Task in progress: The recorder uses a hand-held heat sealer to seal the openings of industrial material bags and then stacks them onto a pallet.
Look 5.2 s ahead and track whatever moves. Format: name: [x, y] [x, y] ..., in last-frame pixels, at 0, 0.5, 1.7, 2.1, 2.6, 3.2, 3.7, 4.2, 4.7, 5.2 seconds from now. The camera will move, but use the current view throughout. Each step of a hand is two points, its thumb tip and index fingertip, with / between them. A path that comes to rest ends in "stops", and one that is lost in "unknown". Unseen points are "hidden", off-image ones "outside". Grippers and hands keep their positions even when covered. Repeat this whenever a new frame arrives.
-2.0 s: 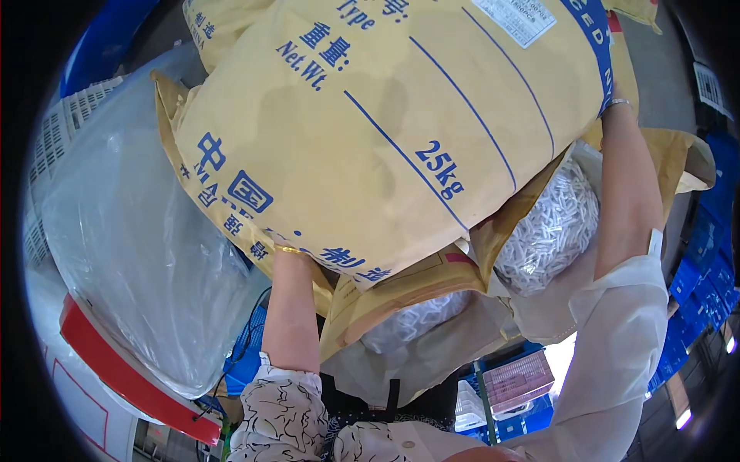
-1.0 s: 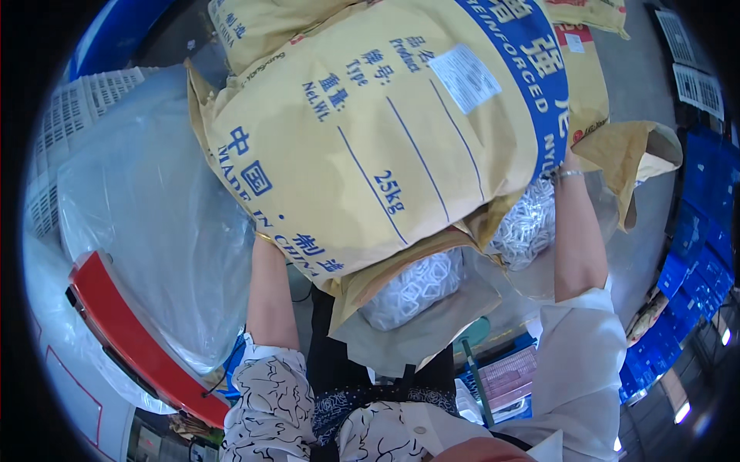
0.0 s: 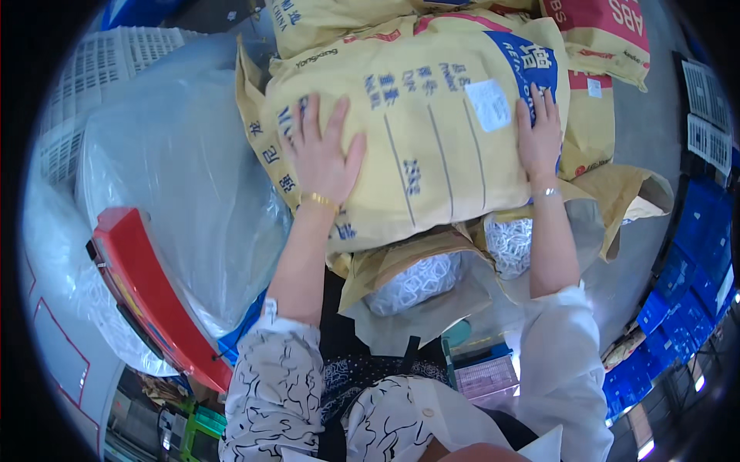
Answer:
sealed tan nylon sack with blue band: [416, 133] [413, 158] [398, 140] [460, 160] [510, 141] [523, 147] [504, 147] [518, 174] [504, 125] [455, 120]
left hand: [361, 154]/[347, 119] [370, 161]/[358, 128] [364, 137]/[356, 107] [349, 97]/[342, 69] [323, 68]/[313, 40] [313, 91]/[301, 64] [333, 94]/[322, 66] unknown
right hand: [523, 111]/[537, 93] [516, 131]/[532, 111] [464, 160]/[484, 136] [476, 129]/[500, 111] [527, 121]/[522, 123] [508, 96]/[535, 86] [437, 137]/[467, 112] [418, 135]/[441, 106] [419, 95]/[452, 71] [464, 160]/[456, 150]

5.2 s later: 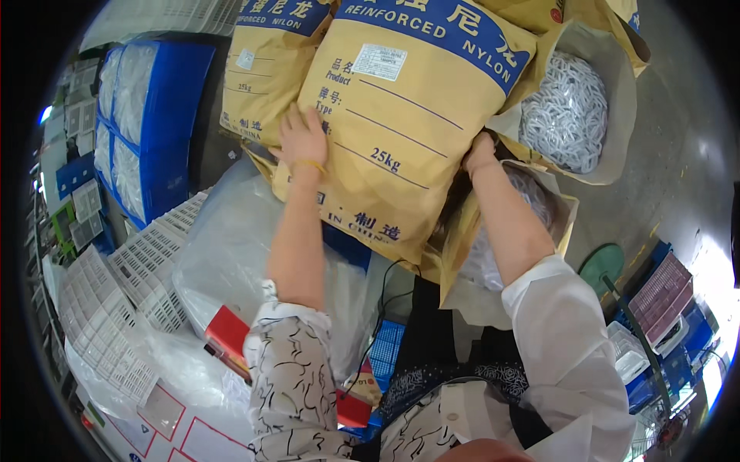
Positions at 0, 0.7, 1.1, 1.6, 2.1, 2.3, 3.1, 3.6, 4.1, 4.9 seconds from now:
sealed tan nylon sack with blue band: [399, 115] [394, 122] [399, 114] [390, 90] [408, 107] [405, 112] [414, 80] stops
open tan nylon sack with blue band: [624, 25] [624, 25] [624, 25] [624, 25] [624, 25] [624, 25] [624, 25] [624, 25] [624, 25] [608, 24]
left hand: [319, 106]/[303, 104] [288, 115]/[290, 122] [304, 131]/[284, 121] [324, 142]/[303, 129] [337, 158]/[314, 144] [339, 145]/[316, 133] [418, 260]/[392, 253] [602, 259]/[608, 268] [605, 142]/[607, 150] [542, 106]/[541, 119]
right hand: [488, 122]/[478, 120] [476, 114]/[453, 103] [491, 128]/[491, 120] [456, 41]/[481, 25] [468, 58]/[489, 40] [509, 78]/[520, 60] [561, 289]/[550, 288] [586, 270]/[586, 254] [613, 228]/[612, 229] outside

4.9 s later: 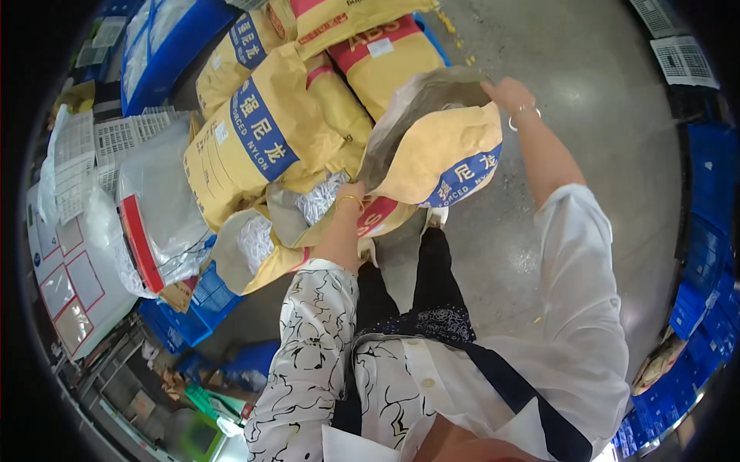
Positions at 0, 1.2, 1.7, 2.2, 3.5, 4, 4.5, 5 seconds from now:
open tan nylon sack with blue band: [439, 144] [446, 270] [359, 318] [321, 343] [282, 319] [282, 321] [262, 336] [276, 341]
left hand: [365, 178]/[365, 186] [410, 214]/[405, 210] [367, 241]/[368, 237] [352, 279]/[352, 269] [320, 261]/[322, 249] [300, 267]/[303, 255] [303, 326]/[304, 316] [277, 322]/[283, 320]
right hand: [489, 87]/[502, 91] [466, 302]/[463, 305] [390, 332]/[379, 328] [316, 353]/[309, 348] [264, 317]/[258, 309] [256, 307]/[251, 302] [239, 293]/[238, 290] [261, 294]/[269, 285]

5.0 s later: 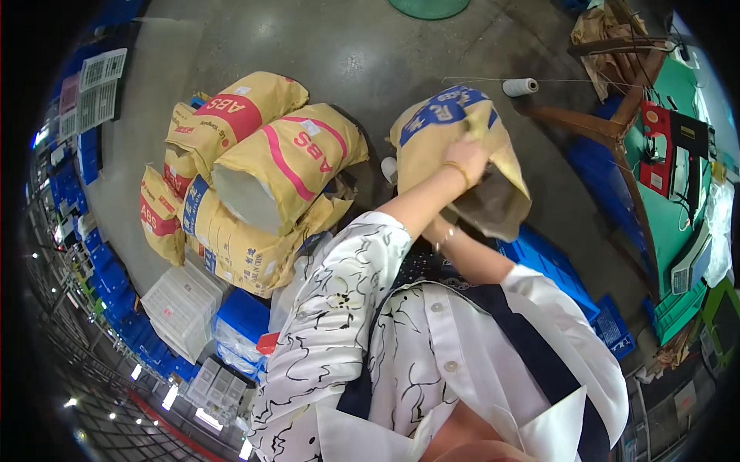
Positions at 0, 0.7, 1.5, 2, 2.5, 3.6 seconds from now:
open tan nylon sack with blue band: [457, 150] [472, 137] [461, 128] [461, 141] [435, 164] [437, 148]
left hand: [479, 166]/[479, 158] [413, 153]/[400, 147] [359, 109]/[359, 107] [379, 175]/[378, 174] [332, 181]/[334, 176] [301, 158]/[295, 156]
right hand: [406, 197]/[396, 188] [367, 162]/[367, 150] [556, 127]/[563, 129] [530, 120]/[537, 132] [542, 175]/[540, 178] [517, 201]/[512, 193]

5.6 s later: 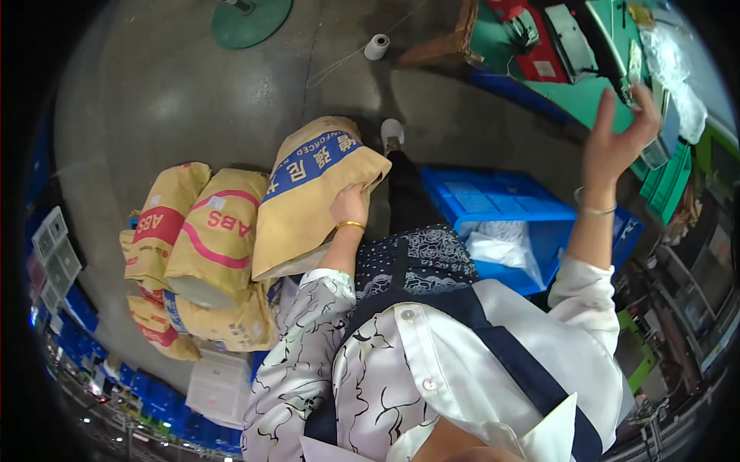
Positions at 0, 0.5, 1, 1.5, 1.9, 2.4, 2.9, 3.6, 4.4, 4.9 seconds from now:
open tan nylon sack with blue band: [314, 191] [318, 200] [325, 205] [329, 200] [331, 210] stops
red and black hand-held bag sealer: [543, 37] [540, 40] [464, 152] [428, 152] [423, 157] [415, 165] stops
left hand: [364, 188]/[365, 184] [373, 192]/[377, 189] [389, 198]/[391, 189] [391, 201]/[399, 187] [413, 200]/[421, 188] [426, 199]/[430, 194] [425, 201]/[432, 192] stops
right hand: [589, 91]/[611, 78] [550, 44]/[566, 60] [486, 165]/[491, 175] [430, 174]/[441, 181] [431, 177]/[445, 187] [432, 189]/[441, 192] [431, 186]/[441, 190] [430, 180]/[445, 194] [431, 179]/[441, 187] [426, 179]/[439, 191]

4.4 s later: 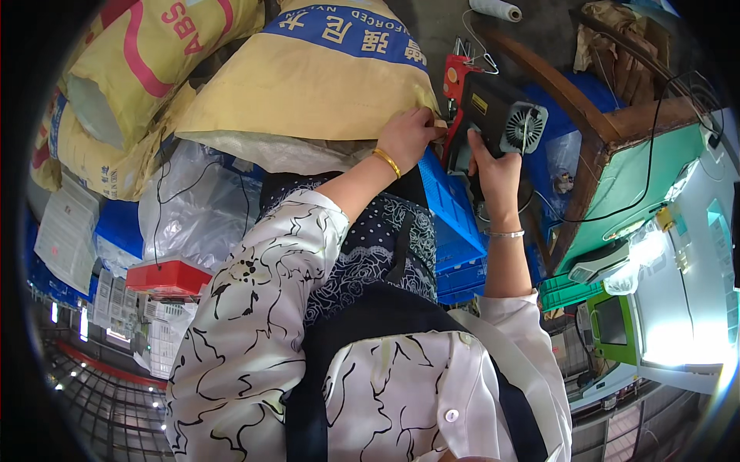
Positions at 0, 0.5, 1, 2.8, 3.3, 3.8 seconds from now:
open tan nylon sack with blue band: [324, 75] [322, 75] [326, 75] [330, 53] stops
red and black hand-held bag sealer: [490, 111] [487, 110] [480, 114] [427, 78] [431, 73] [436, 84]
left hand: [428, 134]/[444, 133] [424, 134]/[441, 133] [392, 135]/[403, 113] unknown
right hand: [473, 135]/[472, 148] [470, 130]/[468, 151] [459, 129]/[458, 146] [413, 109]/[434, 95] [412, 107]/[436, 93] [417, 112]/[430, 111]

